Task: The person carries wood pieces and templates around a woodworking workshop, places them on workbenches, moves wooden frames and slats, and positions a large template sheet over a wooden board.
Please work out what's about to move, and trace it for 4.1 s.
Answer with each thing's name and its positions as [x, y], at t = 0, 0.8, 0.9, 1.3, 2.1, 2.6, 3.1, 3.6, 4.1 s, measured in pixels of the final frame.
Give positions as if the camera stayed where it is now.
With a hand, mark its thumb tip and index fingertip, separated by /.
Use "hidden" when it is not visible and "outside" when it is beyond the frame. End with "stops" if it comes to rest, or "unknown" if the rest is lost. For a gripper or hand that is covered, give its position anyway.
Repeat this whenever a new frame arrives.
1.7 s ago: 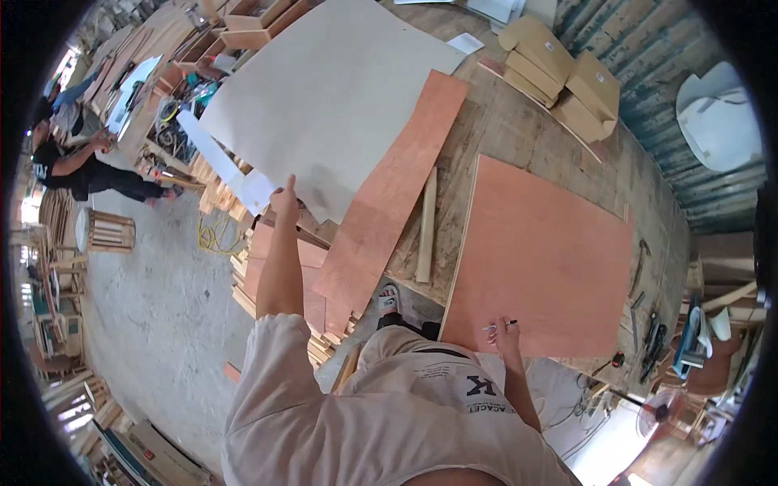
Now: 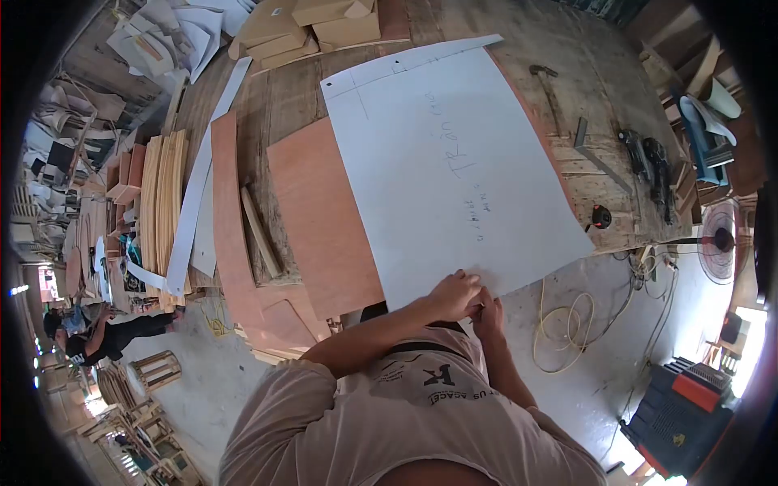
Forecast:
large white template sheet: [447, 170] [461, 182] [445, 190] [420, 202] [406, 196] stops
white pen with black tip: [479, 306] [578, 272] [586, 266] [597, 168] [512, 252] [511, 253] [512, 258] [507, 262] [508, 254]
left hand: [469, 300]/[476, 280] [375, 202]/[378, 204] [374, 239]/[376, 240] [400, 304]/[405, 308] [325, 314]/[313, 308] [325, 314]/[319, 309] [323, 313]/[319, 310] [331, 312]/[330, 308] outside
right hand: [486, 290]/[484, 291] [572, 268]/[573, 273] [578, 261]/[578, 265] [584, 172]/[585, 175] [503, 241]/[504, 225] [501, 246]/[504, 228] [499, 254]/[504, 236] stops

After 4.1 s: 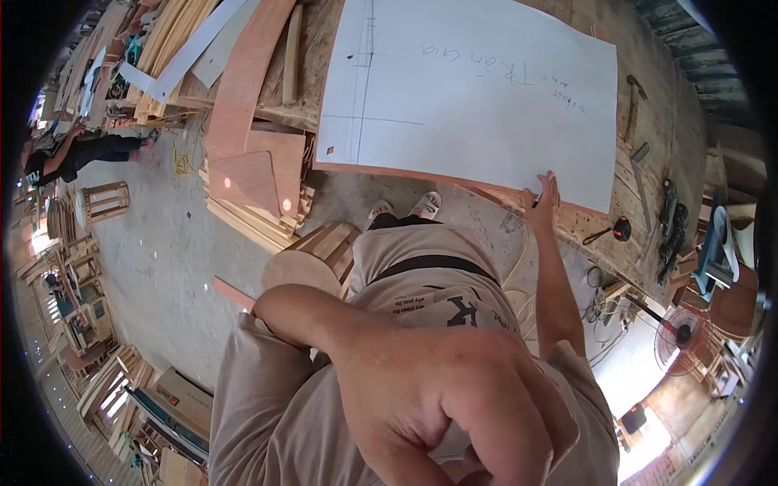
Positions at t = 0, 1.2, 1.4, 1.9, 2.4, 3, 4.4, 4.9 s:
white pen with black tip: [537, 199] [520, 189] [516, 193] [520, 193] [517, 195] [513, 192] [512, 197] [512, 198]
left hand: outside [212, 476]/outside [214, 477]/outside [196, 475]/outside [360, 181]/[356, 152] [391, 152]/[375, 115] [388, 159]/[370, 122] [385, 168]/[368, 133]
right hand: [527, 191]/[540, 176] [511, 183]/[522, 171] [509, 186]/[521, 173] [512, 186]/[524, 174] [510, 187]/[521, 173] [508, 184]/[520, 170] [509, 189]/[521, 173] [509, 191]/[521, 175]

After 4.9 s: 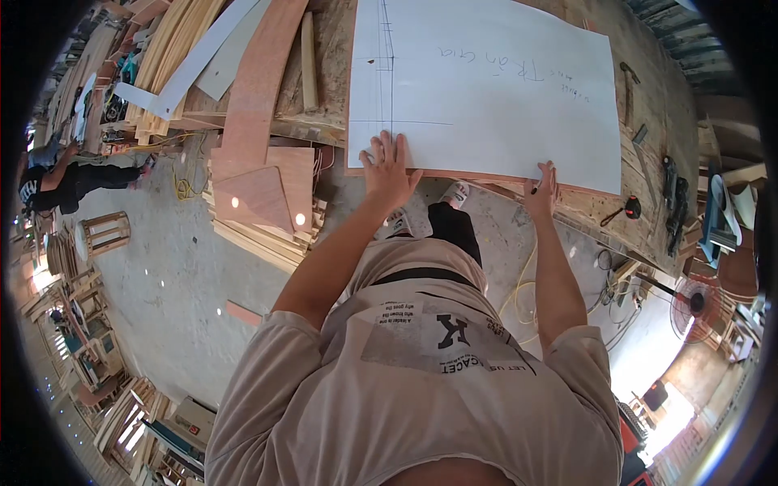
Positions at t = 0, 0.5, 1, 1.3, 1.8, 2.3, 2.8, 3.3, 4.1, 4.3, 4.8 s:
large white template sheet: [489, 83] [523, 90] [538, 93] [568, 96] [588, 94] [582, 94] [588, 96] [585, 96] [600, 105] [603, 104] [621, 114]
white pen with black tip: [536, 187] [536, 179] [536, 171] [564, 171] [601, 173] [596, 170] [593, 168] [591, 172] [604, 178] stops
left hand: [418, 168]/[399, 134] [430, 165]/[412, 132] [407, 157]/[391, 124] [405, 160]/[383, 127] [405, 156]/[376, 123] [398, 158]/[365, 130] [398, 160]/[368, 132] [411, 172]/[381, 150] [427, 174]/[398, 155] [428, 175]/[398, 154] [451, 163]/[439, 160]
right hand: [532, 180]/[542, 165] [538, 185]/[549, 170] [533, 165]/[542, 152] [587, 168]/[590, 166] [603, 176]/[606, 167] [597, 176]/[604, 165] [593, 171]/[605, 163] [591, 172]/[603, 169] [600, 178]/[614, 174] stops

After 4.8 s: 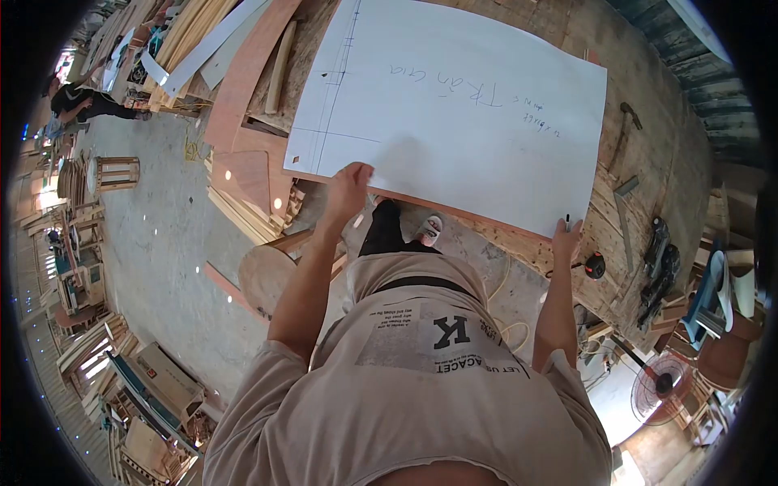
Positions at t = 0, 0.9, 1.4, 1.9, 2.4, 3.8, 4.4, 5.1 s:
large white template sheet: [457, 106] [457, 106] [457, 106] [457, 106] [457, 106] [462, 105] [450, 120] [439, 125]
white pen with black tip: [568, 221] [567, 223] [572, 225] [570, 227] [568, 220] [543, 217] [558, 245] [568, 248]
left hand: [368, 172]/[362, 169] [417, 304]/[405, 296] [520, 362]/[482, 338] [424, 364]/[501, 410] [388, 344]/[472, 405] [371, 195]/[362, 168] [389, 214]/[378, 183] [316, 191]/[297, 169]
right hand: [562, 220]/[582, 221] [561, 221]/[581, 221] [565, 223]/[584, 223] [564, 224]/[585, 224] [561, 218]/[581, 218] [540, 219]/[555, 215] [553, 242]/[574, 242] [562, 247]/[580, 245]

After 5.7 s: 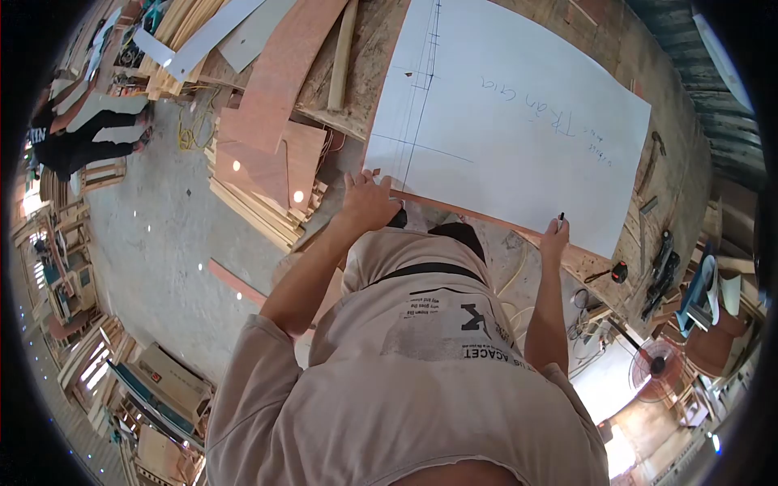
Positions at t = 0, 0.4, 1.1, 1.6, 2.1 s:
large white template sheet: [520, 131] [519, 110] [524, 99] [521, 94] [533, 126]
white pen with black tip: [560, 221] [552, 231] [548, 230] [549, 226] [549, 238]
left hand: [395, 205]/[382, 177] [391, 198]/[381, 178] [386, 195]/[378, 180] [384, 196]/[375, 182] [384, 211]/[372, 196]
right hand: [556, 218]/[561, 216] [543, 228]/[559, 225] [541, 228]/[555, 225] [543, 225]/[558, 221] [543, 234]/[556, 229]

